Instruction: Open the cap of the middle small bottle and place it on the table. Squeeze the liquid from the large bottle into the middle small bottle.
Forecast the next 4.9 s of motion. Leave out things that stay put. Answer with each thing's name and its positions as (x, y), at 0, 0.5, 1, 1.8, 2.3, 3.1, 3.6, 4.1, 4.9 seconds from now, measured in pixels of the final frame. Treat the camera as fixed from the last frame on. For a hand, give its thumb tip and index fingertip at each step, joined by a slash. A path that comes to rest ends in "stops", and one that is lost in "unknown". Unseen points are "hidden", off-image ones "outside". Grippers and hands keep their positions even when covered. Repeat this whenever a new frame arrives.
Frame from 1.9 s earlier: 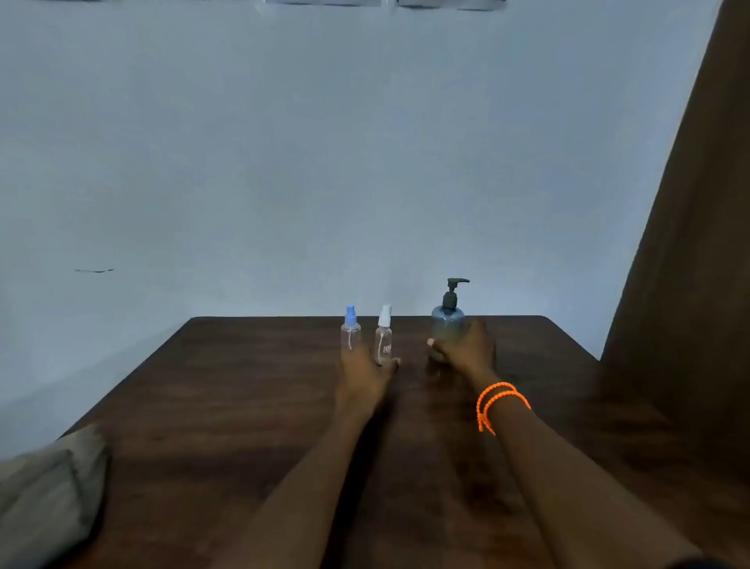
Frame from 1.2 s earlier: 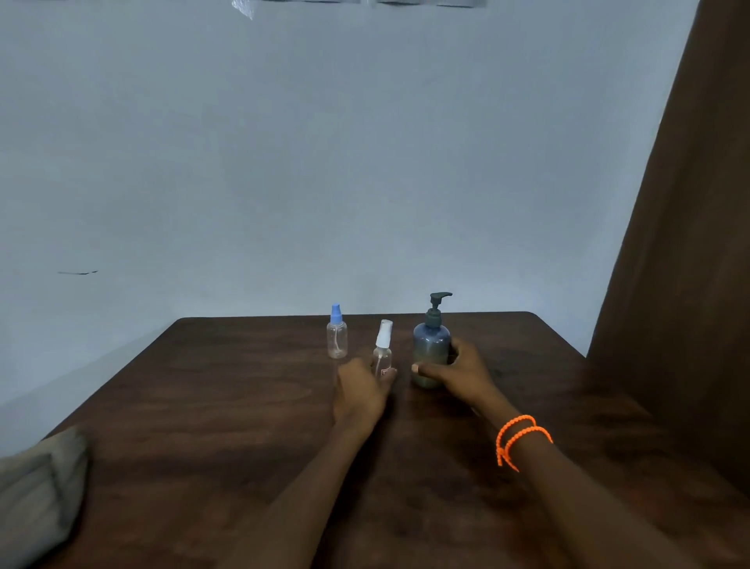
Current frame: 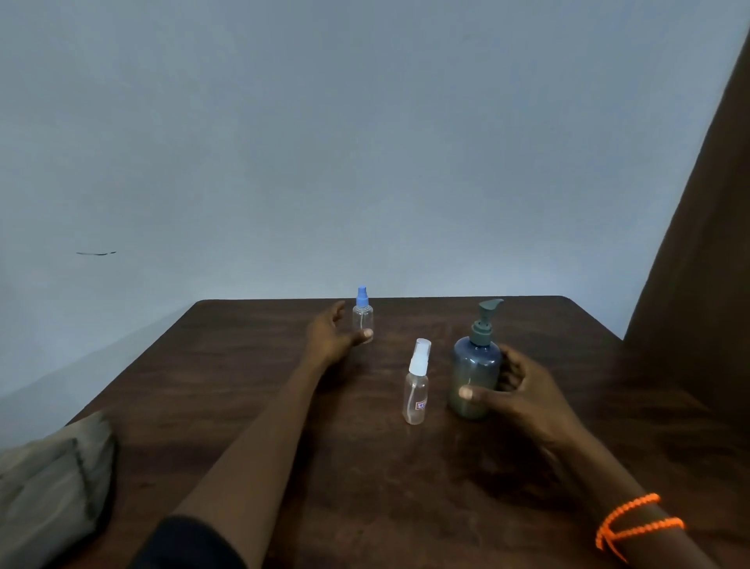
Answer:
small clear bottle with label: (415, 398) (415, 398) (415, 398) (419, 388) (418, 389) (422, 387) (424, 385) (442, 345) (448, 333)
white spray cap with tube: (420, 357) (420, 357) (420, 357) (418, 347) (501, 337) (509, 451) stops
large dark pump bottle: (476, 368) (481, 378) (494, 392) (520, 403) (520, 403) (497, 394) (505, 405) (490, 400) (485, 389)
small spray bottle with blue cap: (362, 316) (352, 346) (352, 376) stops
left hand: (371, 337)/(342, 305) (366, 366)/(357, 346) (370, 401)/(356, 371) (435, 398)/(412, 388) (431, 391)/(414, 393) (460, 384)/(428, 338) (437, 391)/(395, 343) (473, 352)/(445, 334) (452, 341)/(447, 309)
right hand: (464, 401)/(476, 348) (460, 398)/(471, 360) (460, 402)/(472, 366) (409, 355)/(419, 358) (494, 344)/(509, 323) (452, 310)/(501, 302) (465, 290)/(479, 322) (455, 265)/(466, 319) (456, 293)/(461, 320)

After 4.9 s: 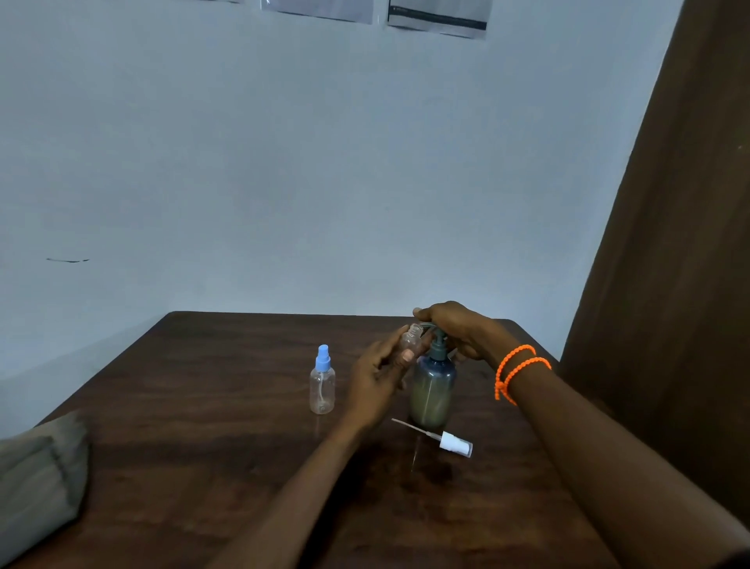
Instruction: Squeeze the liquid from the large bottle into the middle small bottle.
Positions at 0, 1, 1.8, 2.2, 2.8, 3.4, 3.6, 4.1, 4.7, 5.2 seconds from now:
left hand: (409, 350)/(406, 323) (404, 349)/(393, 334) (392, 355)/(385, 338) (385, 354)/(383, 334) (389, 357)/(385, 336) stops
right hand: (415, 311)/(418, 334) (417, 319)/(410, 328) (428, 330)/(416, 339) (426, 333)/(415, 342) (428, 328)/(417, 337) (421, 328)/(421, 338) (426, 322)/(424, 337) (418, 319)/(420, 338) (423, 323)/(419, 337) (423, 325)/(420, 340)

